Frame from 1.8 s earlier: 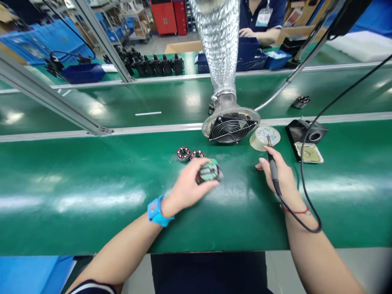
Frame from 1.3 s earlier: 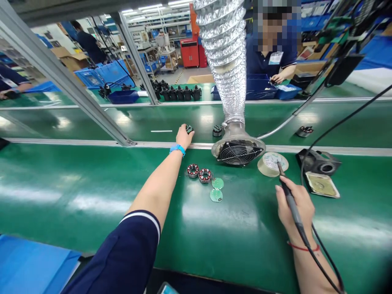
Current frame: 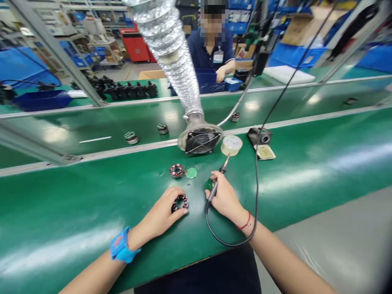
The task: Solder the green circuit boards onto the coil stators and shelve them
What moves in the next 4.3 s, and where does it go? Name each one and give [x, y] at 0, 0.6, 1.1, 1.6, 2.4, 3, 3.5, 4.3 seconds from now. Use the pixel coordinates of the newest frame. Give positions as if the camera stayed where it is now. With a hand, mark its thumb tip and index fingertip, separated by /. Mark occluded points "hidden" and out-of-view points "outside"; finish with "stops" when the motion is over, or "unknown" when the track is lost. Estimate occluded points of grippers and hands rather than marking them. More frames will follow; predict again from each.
soldering iron: [217, 181] [214, 189] [202, 197] [203, 197] [224, 186] [212, 198] stops
red and black coil stator: [180, 204] [193, 194] [193, 196] [195, 198] [198, 200] stops
round green circuit board: [209, 185] [211, 185] [215, 182] [215, 182] [213, 185] [199, 196] stops
left hand: [186, 209]/[186, 196] [192, 201]/[190, 187] [190, 199]/[186, 189] unknown
right hand: [209, 190]/[210, 173] [207, 196]/[207, 176] [194, 207]/[192, 184] [190, 210]/[193, 186] [216, 192]/[215, 175] [200, 205]/[201, 185] [203, 206]/[199, 186] [206, 200]/[201, 188]

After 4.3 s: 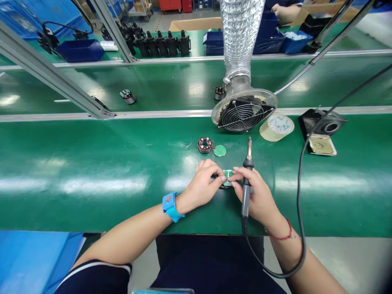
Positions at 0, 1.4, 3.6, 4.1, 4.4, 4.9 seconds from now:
soldering iron: [247, 185] [284, 212] outside outside [293, 186] [234, 178]
red and black coil stator: [225, 182] [228, 181] hidden hidden [253, 175] [222, 178]
round green circuit board: [227, 177] [229, 177] hidden hidden [251, 172] [225, 176]
left hand: [224, 177]/[223, 181] [223, 174]/[223, 180] outside [369, 132]/outside unknown
right hand: [235, 182]/[233, 168] [259, 203]/[257, 193] outside outside [275, 183]/[278, 164] [225, 186]/[222, 162]

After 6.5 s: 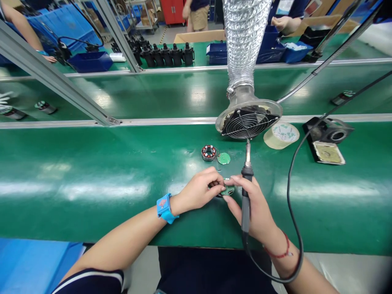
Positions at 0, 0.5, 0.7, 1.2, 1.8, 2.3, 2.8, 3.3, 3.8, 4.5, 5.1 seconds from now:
soldering iron: [246, 194] [249, 199] [265, 217] [266, 240] [254, 248] [252, 247] [243, 204] [237, 196] [241, 199] [279, 239] [271, 241]
round green circuit board: [228, 189] [225, 186] [226, 186] [226, 185] [226, 185] [226, 185] [224, 186] [221, 183] [221, 182] [224, 183] [224, 183]
left hand: [224, 187]/[223, 189] [221, 188]/[220, 190] [221, 188]/[218, 191] [220, 188]/[218, 190] [220, 186]/[218, 190] [220, 186]/[218, 190] [220, 192]/[217, 186] [216, 188]/[217, 193] [221, 190]/[218, 194] stops
right hand: [228, 196]/[230, 177] [238, 194]/[234, 179] [249, 206]/[250, 189] [246, 224]/[246, 216] [239, 227]/[237, 220] [238, 226]/[235, 219] [230, 197]/[231, 177] [224, 194]/[226, 171] [228, 192]/[224, 181] [258, 231]/[255, 216] [252, 228]/[248, 215]

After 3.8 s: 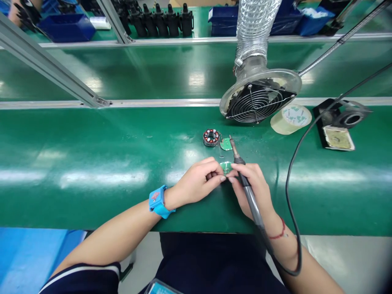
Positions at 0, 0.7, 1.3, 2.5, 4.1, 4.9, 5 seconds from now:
soldering iron: [246, 186] [287, 225] [279, 228] [256, 178] [249, 191] [246, 191] [245, 189]
red and black coil stator: [226, 172] [227, 173] [227, 173] [225, 175] [224, 181] [228, 180] [227, 179]
round green circuit board: [226, 168] [228, 169] [228, 169] [228, 168] [225, 180] [229, 178] [228, 177]
left hand: [224, 177]/[221, 181] [225, 178]/[221, 184] [226, 179]/[222, 183] [223, 169]/[222, 171] [214, 177]/[211, 175] [228, 189]/[235, 169] [228, 188]/[234, 169]
right hand: [231, 179]/[229, 167] [263, 217]/[263, 203] [257, 214]/[255, 202] [234, 175]/[234, 155] [228, 197]/[232, 164] [233, 186]/[226, 169] [232, 185]/[224, 169]

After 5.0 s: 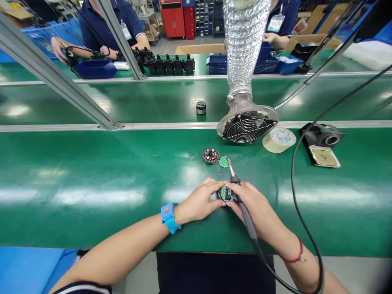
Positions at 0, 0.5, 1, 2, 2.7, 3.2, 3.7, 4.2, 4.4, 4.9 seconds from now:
soldering iron: [242, 204] [240, 206] [249, 200] [249, 200] [253, 208] [240, 209] [240, 212] [244, 212] [282, 196] [294, 174]
red and black coil stator: [226, 194] [227, 194] [231, 193] [228, 199] [232, 205] [240, 203] [241, 204] [245, 205] [246, 205] [191, 98]
round green circuit board: [227, 193] [227, 192] [233, 191] [230, 197] [234, 203] [243, 202] [245, 204] [248, 204] [249, 205] [190, 95]
left hand: [227, 204]/[232, 185] [222, 202]/[225, 187] [231, 203]/[232, 176] [226, 211]/[232, 193] [228, 197]/[231, 194] [226, 195]/[223, 190] [224, 199]/[221, 187] [227, 199]/[227, 190] [235, 212]/[236, 190] [193, 104]/[185, 91]
right hand: [230, 201]/[223, 185] [232, 202]/[223, 185] [240, 201]/[236, 179] [235, 202]/[236, 186] [235, 202]/[242, 185] [224, 212]/[228, 188] [224, 213]/[230, 186] [231, 216]/[234, 189] [267, 189]/[267, 171] [283, 162]/[284, 150]

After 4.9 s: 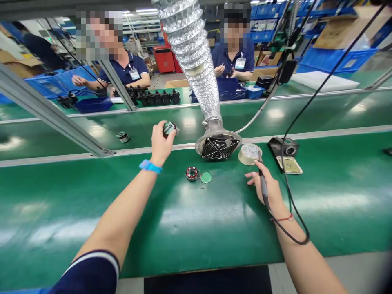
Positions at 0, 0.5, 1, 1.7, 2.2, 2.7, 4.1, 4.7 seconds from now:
soldering iron: [263, 184] [263, 182] [242, 180] [225, 187] [233, 192] [214, 187] [222, 203] [241, 213]
red and black coil stator: [169, 129] [165, 138] [150, 142] stops
red and black coil stator: [192, 173] [192, 173] [195, 177] [194, 187] [204, 196] [199, 197] [202, 199] [203, 198]
round green circuit board: [168, 127] [165, 136] [149, 140] stops
round green circuit board: [206, 177] [206, 177] [206, 177] [216, 190] [220, 193] [201, 194] stops
left hand: [173, 132]/[167, 122] [170, 144]/[161, 134] [198, 183]/[199, 173] [191, 194]/[198, 179] [195, 194]/[196, 198] [191, 199]/[193, 195] [199, 195]/[197, 200] [198, 193]/[197, 199]
right hand: [253, 174]/[254, 163] [253, 174]/[251, 167] [230, 182]/[235, 174] [222, 197]/[216, 179] [221, 199]/[227, 183] [208, 198]/[201, 182] [214, 197]/[210, 181] [225, 208]/[222, 202]

